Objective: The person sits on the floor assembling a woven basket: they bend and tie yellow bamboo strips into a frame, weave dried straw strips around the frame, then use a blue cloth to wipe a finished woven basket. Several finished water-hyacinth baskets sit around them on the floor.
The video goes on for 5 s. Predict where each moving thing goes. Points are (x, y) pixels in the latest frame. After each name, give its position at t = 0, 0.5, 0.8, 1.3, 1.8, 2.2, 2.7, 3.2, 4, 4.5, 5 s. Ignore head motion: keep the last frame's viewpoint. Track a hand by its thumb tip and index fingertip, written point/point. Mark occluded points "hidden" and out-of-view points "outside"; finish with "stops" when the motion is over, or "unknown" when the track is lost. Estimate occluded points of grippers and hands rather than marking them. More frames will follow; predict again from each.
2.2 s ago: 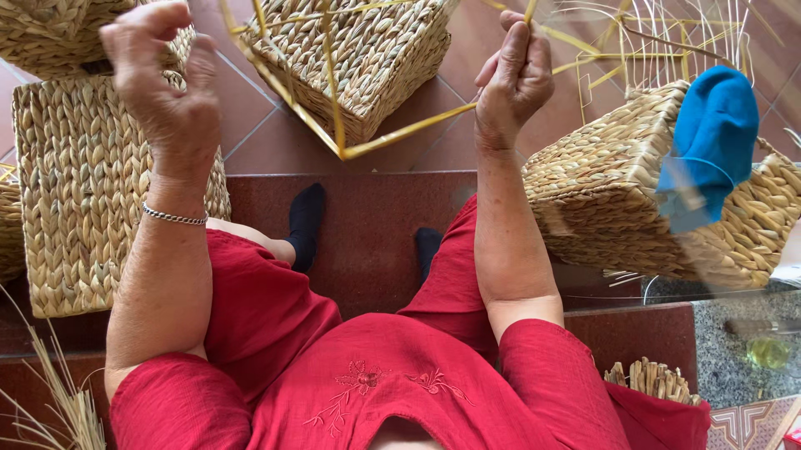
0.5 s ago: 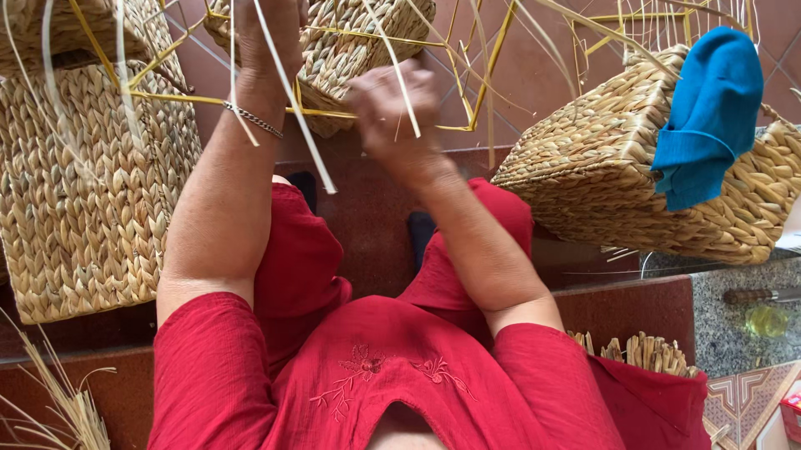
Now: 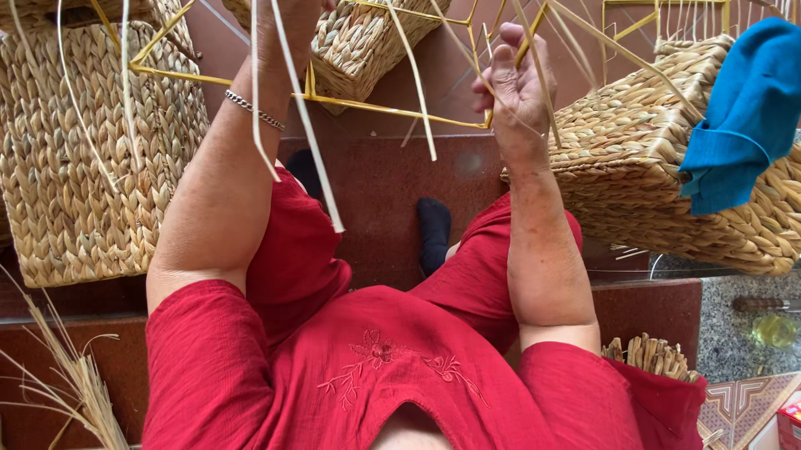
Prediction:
yellow wire basket frame with straw strips: (332, 50) (331, 66) (362, 55) (396, 43) (372, 37) (355, 22) (362, 31) (356, 46) (365, 55) (359, 32) outside
right hand: (504, 52)/(501, 35) (571, 31)/(532, 21) (545, 28)/(525, 24) (538, 34)/(528, 28) (528, 40)/(511, 41) (513, 46)/(499, 45) (511, 52)/(495, 52) (515, 49)/(498, 47) (503, 60)/(487, 58) (411, 78)/(424, 57) (462, 55)/(451, 50)

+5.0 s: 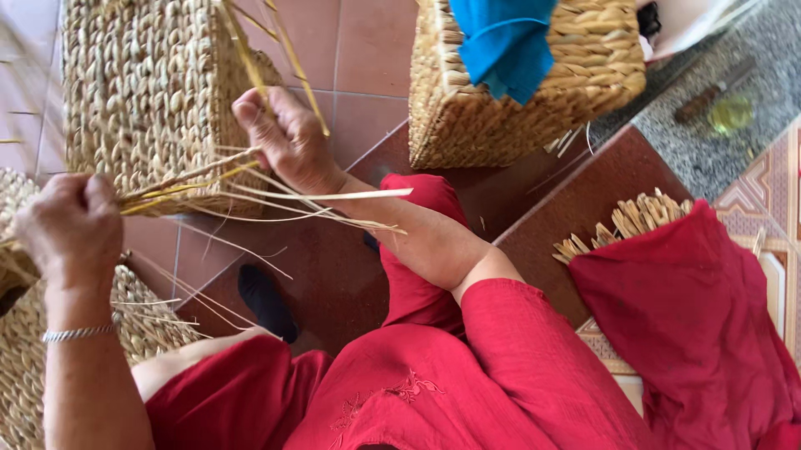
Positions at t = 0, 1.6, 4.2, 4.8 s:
yellow wire basket frame with straw strips: (150, 138) (153, 65) hidden hidden
left hand: (92, 193)/(97, 192) (134, 131)/(145, 152) unknown
right hand: (244, 114)/(242, 115) (234, 56)/(239, 27) (95, 45)/(101, 50) (108, 149)/(113, 147)

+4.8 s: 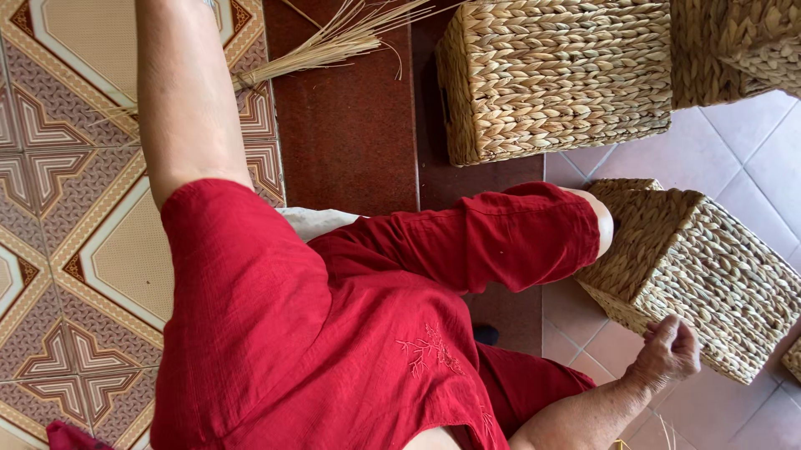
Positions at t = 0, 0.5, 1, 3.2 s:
yellow wire basket frame with straw strips: hidden (145, 27) (225, 9) hidden
right hand: (676, 312)/(674, 312) (653, 311)/(655, 308) (627, 349)/(629, 348) outside

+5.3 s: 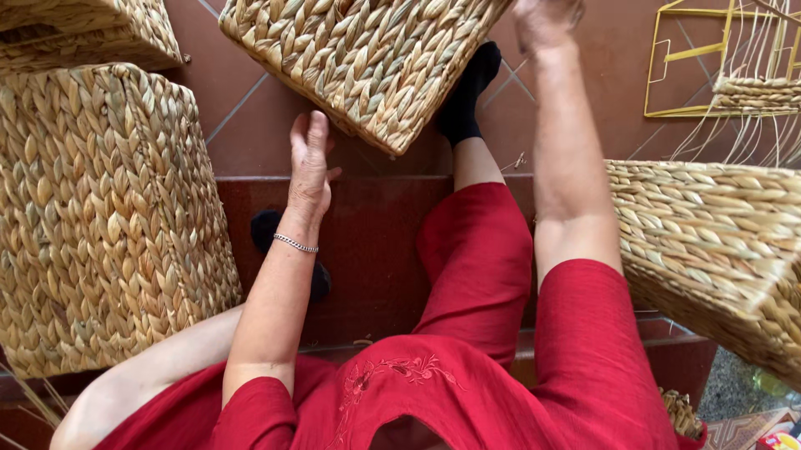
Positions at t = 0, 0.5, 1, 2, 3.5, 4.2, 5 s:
blue cloth: hidden hidden hidden (502, 109) (361, 328) (362, 313) (461, 179)
woven water-hyacinth basket: (369, 56) (369, 54) (372, 107) (378, 210) (424, 226) (416, 233) (404, 259)
left hand: (317, 112)/(299, 108) (203, 24)/(252, 13) (149, 109)/(186, 69) (353, 298)/(304, 278) (308, 262)/(319, 278) stops

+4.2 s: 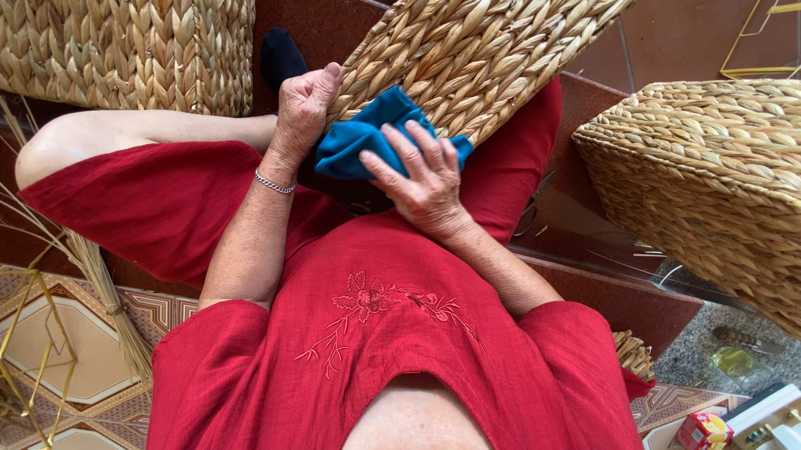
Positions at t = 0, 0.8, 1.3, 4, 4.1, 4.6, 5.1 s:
blue cloth: (379, 138) (528, 26) (386, 148) (550, 99) (552, 97) (555, 74) (414, 111)
woven water-hyacinth basket: (463, 63) (440, 94) (463, 76) (405, 107) (409, 107) (421, 107) (469, 85)
left hand: (334, 66)/(335, 100) (335, 74)/(339, 106) (331, 72)/(339, 102) (457, 168)/(460, 156) (455, 188)/(454, 179) (335, 39)/(354, 59) (368, 56)/(384, 84)
right hand: (380, 171)/(367, 151) (516, 34)/outside (375, 185)/(372, 161) (535, 68)/(561, 59) (535, 66)/(568, 51) (532, 71)/(575, 33) (442, 127)/(427, 108)

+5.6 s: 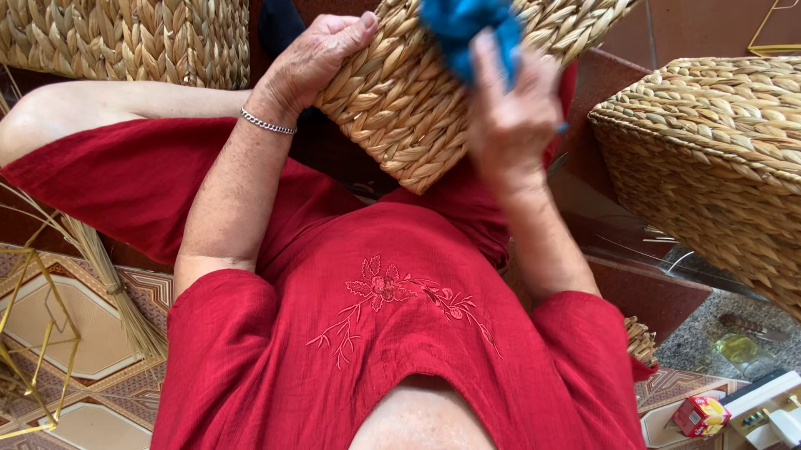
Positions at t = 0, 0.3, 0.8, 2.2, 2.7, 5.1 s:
blue cloth: (469, 31) (397, 148) (466, 105) (441, 60) (474, 65) (517, 7)
woven water-hyacinth basket: (438, 81) (467, 63) (459, 59) (543, 16) stops
left hand: (369, 21)/(389, 47) (366, 20)/(388, 41) (361, 16)/(382, 38) (413, 19)/(417, 10) (455, 126)/(464, 36) (472, 176)/(503, 121)
right hand: (482, 73)/(486, 42) (410, 174)/(396, 148) (475, 137)/(479, 106) (484, 117)/(487, 36) (531, 57)/(514, 40) outside

